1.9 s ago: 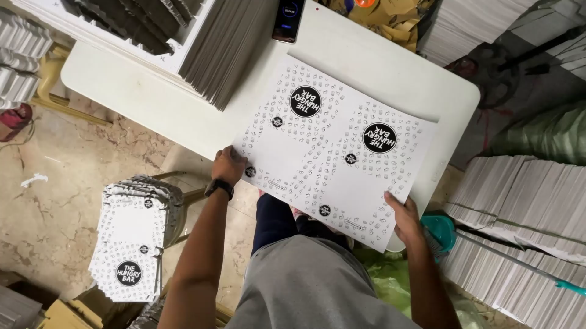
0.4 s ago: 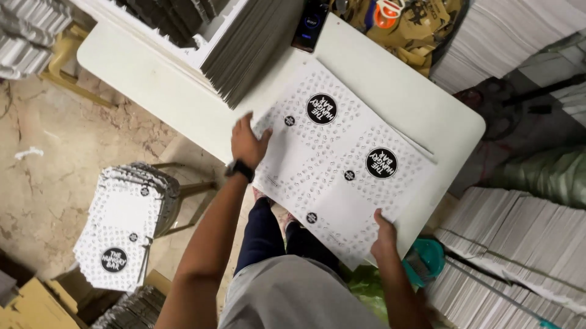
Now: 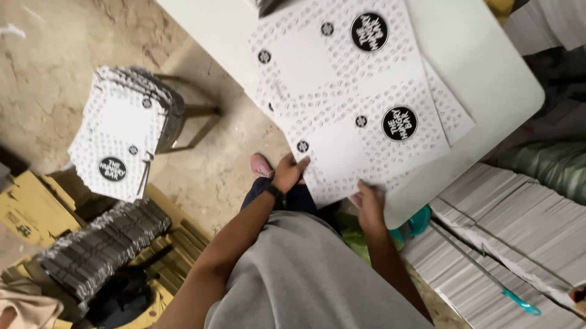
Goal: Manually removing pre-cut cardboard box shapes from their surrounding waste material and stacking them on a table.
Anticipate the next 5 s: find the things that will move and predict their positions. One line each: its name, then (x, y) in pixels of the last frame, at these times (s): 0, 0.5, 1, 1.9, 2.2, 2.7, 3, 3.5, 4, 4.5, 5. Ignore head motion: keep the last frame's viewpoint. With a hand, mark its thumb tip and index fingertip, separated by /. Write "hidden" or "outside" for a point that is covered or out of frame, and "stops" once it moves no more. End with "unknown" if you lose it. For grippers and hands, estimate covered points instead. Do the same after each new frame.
printed die-cut cardboard sheets: (348, 91) (347, 97) (352, 99) (317, 109) (333, 99) (344, 96) (340, 91) (344, 93) (344, 93) (347, 92) (355, 93)
left hand: (307, 153)/(300, 151) (309, 154)/(302, 156) (308, 157)/(298, 159) (312, 184)/(356, 174) (304, 185)/(355, 168) (309, 182)/(355, 170) (311, 179)/(354, 169) (320, 164)/(358, 171) (317, 181)/(360, 170) (416, 157)/(413, 104) (412, 158)/(414, 104)
right hand: (358, 179)/(364, 182) (310, 165)/(342, 121) (312, 160)/(343, 121) (324, 203)/(301, 204) (323, 200)/(303, 200) (321, 198)/(299, 201) (320, 190)/(302, 197) (322, 185)/(297, 203) (389, 161)/(390, 171) (409, 158)/(411, 164) (409, 161)/(408, 165)

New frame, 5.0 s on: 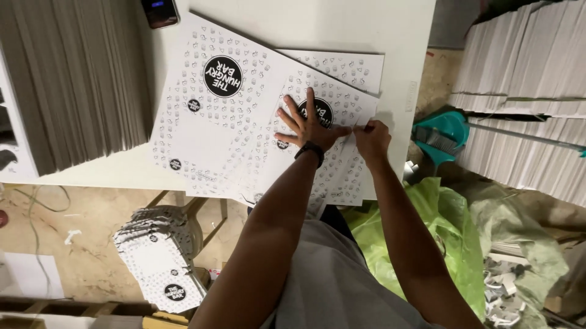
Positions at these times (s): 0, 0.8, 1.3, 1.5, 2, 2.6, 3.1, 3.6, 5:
printed die-cut cardboard sheets: (259, 121) (261, 119) (258, 120) (262, 121) (261, 123) (259, 128) (257, 129) (242, 126) (253, 124)
left hand: (349, 131)/(309, 89) (332, 154)/(314, 102) (331, 156)/(314, 102) (331, 157)/(313, 107) (293, 86)/(297, 52) (295, 84)/(313, 48) (299, 85)/(304, 67) (280, 88)/(277, 83) (228, 190)/(223, 194)
right hand: (359, 127)/(363, 128) (363, 122)/(348, 134) (352, 132)/(340, 153) (372, 138)/(358, 162) (351, 133)/(347, 137) (362, 141)/(355, 139) (314, 139)/(307, 145) (262, 130)/(267, 148) (265, 134)/(271, 145)

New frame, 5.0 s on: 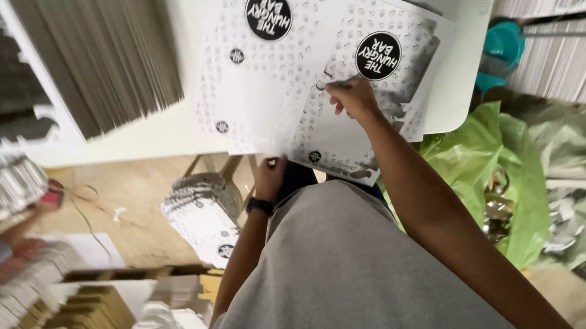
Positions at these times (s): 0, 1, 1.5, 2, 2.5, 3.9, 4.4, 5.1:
printed die-cut cardboard sheets: (307, 78) (321, 76) (314, 73) (319, 75) (319, 74) (300, 62) (295, 56) (302, 52)
left hand: (286, 154)/(278, 159) (304, 157)/(291, 162) (307, 154)/(297, 154) (309, 153)/(303, 161) (308, 161)/(307, 181) (455, 105)/(421, 85) (444, 104)/(406, 76) (429, 116)/(412, 98)
right hand: (326, 87)/(331, 98) (305, 145)/(314, 142) (307, 151)/(322, 161) (306, 157)/(324, 167) (323, 150)/(333, 155) (404, 147)/(403, 142) (416, 143)/(408, 140) (413, 146)/(405, 142)

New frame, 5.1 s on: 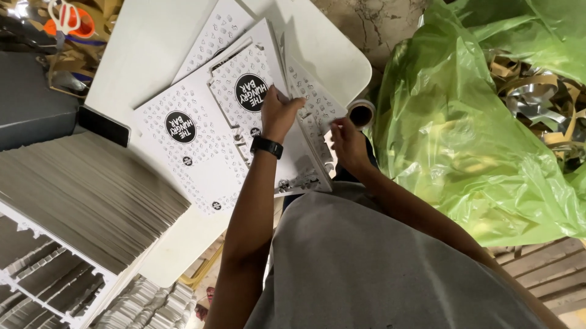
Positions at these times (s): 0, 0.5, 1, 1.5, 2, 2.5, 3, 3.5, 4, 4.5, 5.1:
printed die-cut cardboard sheets: (229, 123) (234, 136) (247, 167) (241, 193) (241, 193) (241, 193) (237, 192) (237, 184) (247, 178) (248, 179) (237, 183)
bunch of cut-out box blanks: hidden (302, 134) (352, 45) (240, 113) outside (309, 310) (318, 310) stops
left hand: (308, 103)/(290, 100) (277, 93)/(260, 83) (286, 88)/(238, 98) (257, 202)/(257, 173) outside (312, 311)/(327, 295) (262, 240)/(263, 234) (222, 241)/(218, 244) (275, 227)/(285, 225) (276, 230)/(284, 231) (247, 250)/(246, 252)
right hand: (333, 126)/(331, 125) (324, 145)/(331, 142) (397, 21)/(401, 17) (328, 53)/(331, 39) (254, 322)/(244, 311) (290, 293)/(292, 284) (305, 220)/(302, 207) (294, 217)/(281, 200) (283, 229)/(242, 215) (283, 218)/(244, 206) (270, 228)/(239, 215)

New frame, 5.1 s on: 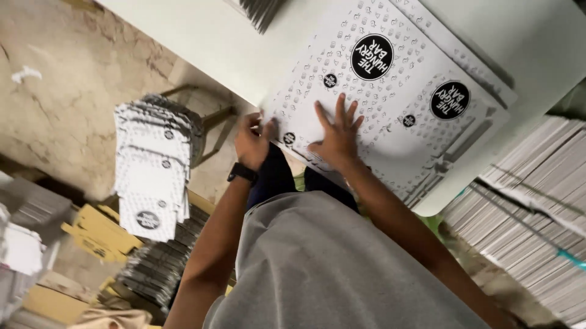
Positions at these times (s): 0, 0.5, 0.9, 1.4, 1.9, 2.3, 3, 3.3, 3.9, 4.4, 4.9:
printed die-cut cardboard sheets: (380, 105) (381, 110) (388, 107) (392, 103) (387, 102) (384, 101) (378, 106) (378, 108) (387, 110) (391, 107) (389, 115)
left hand: (269, 120)/(257, 115) (299, 99)/(294, 87) (297, 95)/(290, 92) (301, 89)/(287, 90) (299, 92)/(279, 92) (276, 132)/(263, 130) (286, 145)/(278, 147) (281, 143)/(273, 145) (278, 140)/(277, 144) (288, 93)/(274, 83) (359, 26)/(340, 20)
right hand: (311, 145)/(318, 101) (297, 110)/(299, 125) (284, 111)/(293, 121) (291, 94)/(295, 112) (292, 111)/(295, 122) (274, 111)/(292, 130) (274, 134)/(294, 150) (276, 135)/(296, 146) (286, 136)/(300, 139) (286, 140)/(290, 148) (365, 92)/(359, 106)

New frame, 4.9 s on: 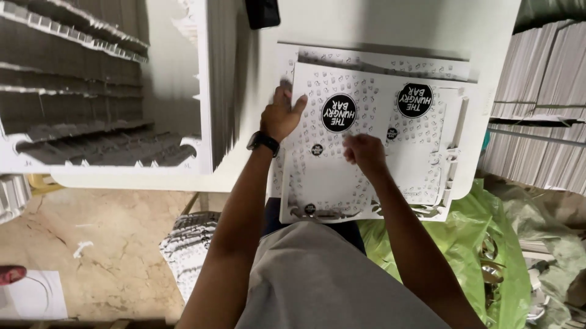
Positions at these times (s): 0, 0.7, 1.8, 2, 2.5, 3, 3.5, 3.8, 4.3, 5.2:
printed die-cut cardboard sheets: (374, 142) (377, 145) (377, 144) (376, 143) (374, 134) (383, 143) (373, 149) (376, 147) (392, 142) (418, 186)
left hand: (307, 97)/(290, 97) (312, 79)/(290, 95) (302, 112)/(310, 133) (297, 110)/(305, 138) (307, 131)/(302, 139) (328, 123)/(325, 107) (372, 119)/(336, 92) (375, 118)/(335, 88) (362, 128)/(335, 97) (365, 154)/(344, 110)
right hand: (342, 137)/(345, 150) (307, 103)/(310, 117) (303, 154)/(312, 163) (302, 154)/(312, 163) (303, 149)/(310, 157) (386, 109)/(399, 112) (377, 107)/(382, 104) (375, 113)/(382, 111) (389, 131)/(397, 134) (444, 181)/(421, 211)

